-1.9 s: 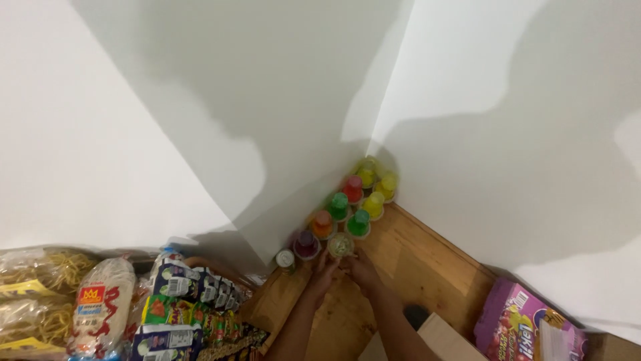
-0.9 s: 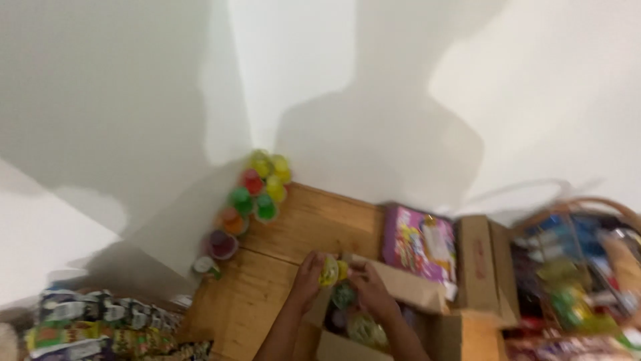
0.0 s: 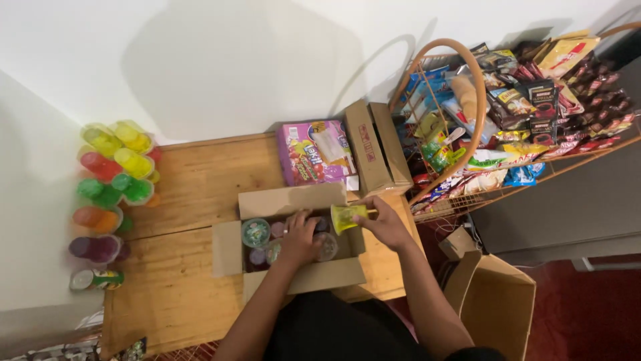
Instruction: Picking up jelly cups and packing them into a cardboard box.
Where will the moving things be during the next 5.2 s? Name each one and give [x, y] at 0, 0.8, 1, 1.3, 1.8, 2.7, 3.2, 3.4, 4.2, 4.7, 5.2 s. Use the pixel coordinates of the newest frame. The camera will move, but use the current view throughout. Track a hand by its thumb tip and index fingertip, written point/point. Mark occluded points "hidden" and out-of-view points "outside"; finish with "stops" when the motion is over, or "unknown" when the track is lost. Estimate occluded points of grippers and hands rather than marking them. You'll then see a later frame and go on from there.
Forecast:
yellow jelly cup: [348, 217] [340, 228] [337, 230] [335, 235] hidden hidden hidden hidden hidden hidden hidden
left hand: [324, 237]/[318, 218] [312, 245]/[318, 235] [312, 247]/[319, 232] [314, 252]/[320, 232] [317, 242]/[320, 235] [323, 249]/[322, 234] [324, 255]/[322, 237] [326, 249]/[323, 233] [327, 245]/[326, 225] [326, 241]/[326, 221] [219, 233]/[214, 226]
right hand: [355, 219]/[359, 205] [342, 241]/[348, 224] [341, 245]/[348, 228] [345, 245]/[339, 232] [342, 247]/[341, 242] [338, 253]/[330, 239] [336, 261]/[331, 244] [337, 260]/[333, 243] [335, 253]/[333, 237] [332, 256]/[338, 236] [280, 239]/[275, 229]

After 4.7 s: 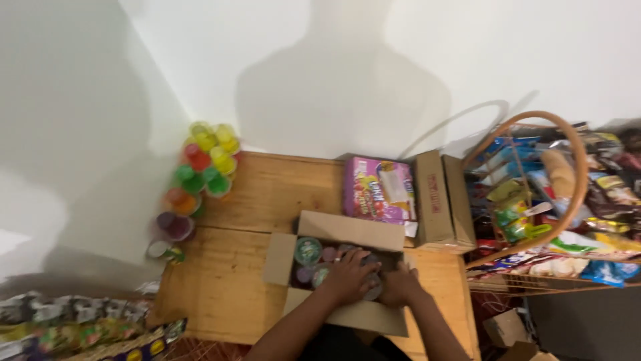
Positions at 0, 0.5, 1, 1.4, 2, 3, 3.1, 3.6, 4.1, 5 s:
green jelly cup: [216, 182] [216, 182] [216, 182] [215, 181] [283, 203] [386, 261] [387, 263] [387, 264] [387, 263] [394, 271]
left hand: [372, 283]/[377, 263] [272, 246]/[269, 239] [214, 208]/[210, 200] [217, 191]/[208, 180] [265, 205]/[268, 201] [374, 257]/[372, 253] [376, 259]/[373, 252] [375, 265]/[381, 257] [354, 261]/[365, 246] [341, 243]/[338, 234]
right hand: [374, 301]/[383, 281] [329, 269]/[327, 257] [236, 190]/[236, 191] [227, 164]/[225, 171] [280, 209]/[292, 202] [391, 279]/[394, 258] [390, 278]/[394, 259] [382, 278]/[398, 253] stops

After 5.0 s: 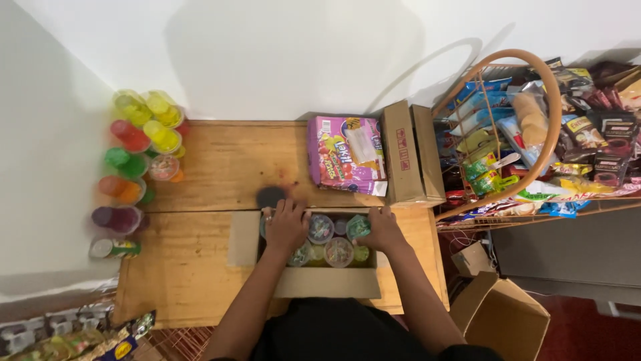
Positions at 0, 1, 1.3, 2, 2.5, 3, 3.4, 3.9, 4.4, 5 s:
small clear plastic packet: [362, 144] [351, 146] [360, 164] [324, 253] [311, 266] [319, 271] [326, 272] [329, 274] [322, 271] [312, 267]
left hand: [308, 215]/[304, 205] [345, 158]/[343, 153] [348, 171]/[348, 161] [308, 258]/[308, 247] [305, 273]/[312, 255] [311, 274]/[309, 267] [313, 273]/[313, 266] [331, 276]/[326, 270] [308, 267]/[311, 261] [305, 271]/[308, 259]
right hand: [355, 244]/[371, 216] [351, 164]/[358, 148] [366, 173]/[376, 162] [329, 263]/[336, 253] [322, 274]/[324, 266] [331, 275]/[330, 261] [345, 268]/[342, 262] [338, 276]/[338, 269] [331, 276]/[336, 270] [323, 272]/[321, 269]

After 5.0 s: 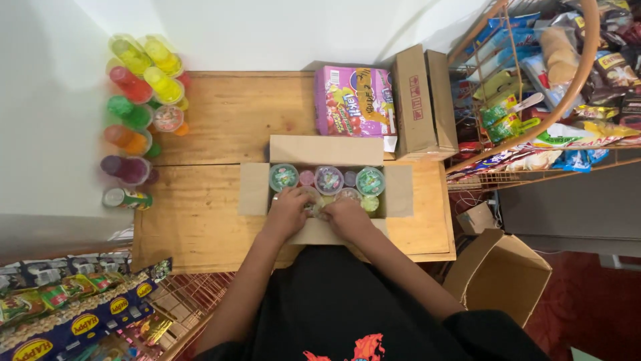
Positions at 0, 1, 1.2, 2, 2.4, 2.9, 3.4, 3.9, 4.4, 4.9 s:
left hand: [308, 215]/[312, 203] [314, 213]/[311, 202] [312, 214]/[312, 201] [270, 184]/[265, 178] [255, 183]/[259, 185] [287, 193]/[266, 155] [286, 179]/[271, 155] [285, 179]/[265, 167] [284, 175]/[280, 169] [284, 200]/[280, 193]
right hand: [326, 217]/[325, 215] [329, 229]/[317, 214] [358, 200]/[361, 190] [369, 203]/[367, 189] [367, 204]/[368, 191] [369, 255]/[364, 200] [366, 206]/[375, 191] [368, 196]/[373, 177] [373, 182]/[375, 180] [378, 186]/[373, 182]

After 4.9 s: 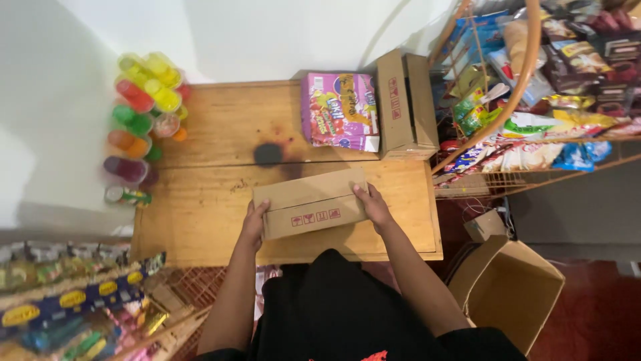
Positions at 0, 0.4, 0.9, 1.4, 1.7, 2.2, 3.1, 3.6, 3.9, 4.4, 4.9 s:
cardboard box of jelly cups: [311, 204] [313, 235] [305, 284] [262, 356] outside outside outside outside outside outside outside
left hand: [266, 201]/[265, 195] [265, 242]/[259, 235] [258, 294]/[248, 283] outside/[207, 354] outside outside outside outside outside outside outside
right hand: [356, 187]/[356, 184] [355, 208]/[355, 200] [347, 259]/[350, 252] [297, 326]/[306, 313] [294, 324]/[299, 311] [318, 320]/[320, 312] outside outside outside outside outside

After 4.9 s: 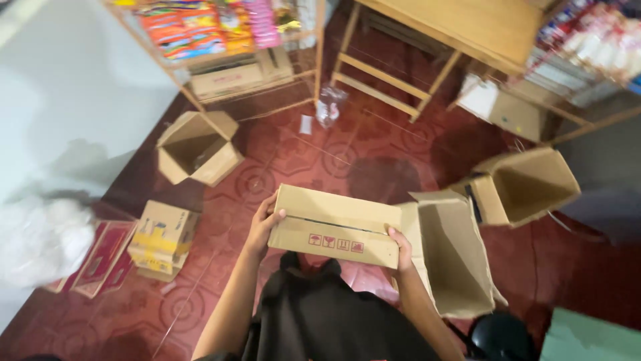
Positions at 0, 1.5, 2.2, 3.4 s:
cardboard box of jelly cups: [337, 227] [273, 154] [266, 145] [290, 95]
left hand: [283, 214]/[280, 193] [271, 165]/[266, 154] [261, 156]/[248, 142] [283, 104]/[286, 107]
right hand: [392, 230]/[376, 223] [322, 165]/[331, 147] [309, 173]/[321, 148] [300, 113]/[310, 107]

